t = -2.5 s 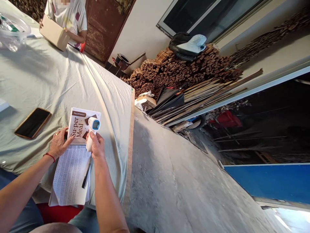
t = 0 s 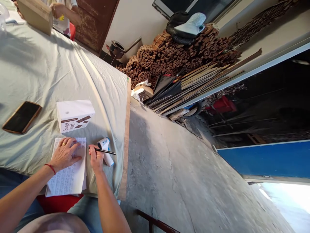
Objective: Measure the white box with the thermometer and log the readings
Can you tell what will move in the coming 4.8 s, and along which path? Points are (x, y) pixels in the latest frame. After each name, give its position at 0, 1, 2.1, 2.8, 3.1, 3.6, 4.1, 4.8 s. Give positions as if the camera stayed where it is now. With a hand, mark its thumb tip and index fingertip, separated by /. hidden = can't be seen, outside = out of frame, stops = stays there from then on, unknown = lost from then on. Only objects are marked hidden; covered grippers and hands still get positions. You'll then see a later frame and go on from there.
white and blue infrared thermometer: (106, 150) (106, 150) (106, 150) (106, 150) (106, 150) (106, 150) (105, 148) (95, 131)
black pen: hidden (95, 156) (96, 156) (96, 156) (96, 156) (88, 161) (83, 159) (83, 159)
left hand: (79, 156)/(80, 146) (81, 156)/(81, 146) (80, 156)/(81, 146) (80, 155)/(81, 146) (80, 155)/(81, 146) (74, 150)/(74, 145) (63, 130)/(57, 118) (57, 126)/(58, 118)

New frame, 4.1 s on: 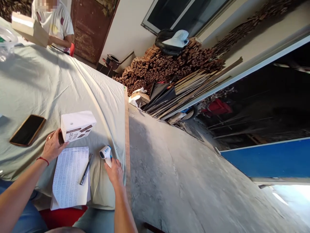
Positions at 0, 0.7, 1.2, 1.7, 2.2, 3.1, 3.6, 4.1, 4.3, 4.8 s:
white Super Meal box: (77, 126) (73, 124) (72, 123) (74, 121) (79, 124) (81, 127) stops
white and blue infrared thermometer: (107, 157) (98, 141) (87, 121) (87, 128) (106, 155) (107, 164) stops
black pen: (86, 170) (86, 170) (86, 170) (86, 170) (86, 170) (102, 168) (98, 166) (94, 165) stops
left hand: (66, 140)/(61, 128) (60, 136)/(62, 129) (61, 133)/(62, 126) (66, 132)/(62, 121) (68, 136)/(63, 124) (76, 165)/(79, 159) (78, 168)/(80, 159) stops

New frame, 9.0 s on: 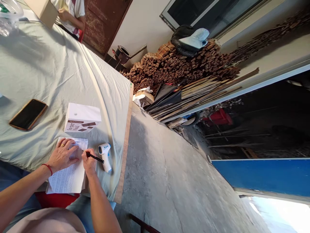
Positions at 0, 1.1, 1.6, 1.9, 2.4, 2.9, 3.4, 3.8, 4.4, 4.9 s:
white and blue infrared thermometer: (105, 157) (102, 151) (89, 136) (90, 131) (89, 128) (86, 132) (97, 155) (104, 157) stops
black pen: (93, 156) (75, 160) (75, 160) (75, 160) (75, 160) (75, 160) (75, 160) (75, 160) (103, 155) (97, 156)
left hand: (77, 156)/(78, 148) (71, 125)/(68, 112) (72, 128)/(72, 118) (72, 128)/(70, 124) (72, 128)/(70, 124) (72, 129)/(70, 122) (72, 128)/(66, 116) (73, 144)/(74, 142) (76, 151)/(79, 146) (77, 154)/(80, 145)
right hand: (84, 151)/(84, 153) (99, 156)/(102, 150) (85, 139)/(85, 139) (88, 133)/(85, 134) (86, 129)/(85, 132) (84, 134)/(82, 137) (94, 157)/(96, 154) (90, 153)/(88, 148) (92, 153)/(90, 153) (87, 150)/(85, 152)

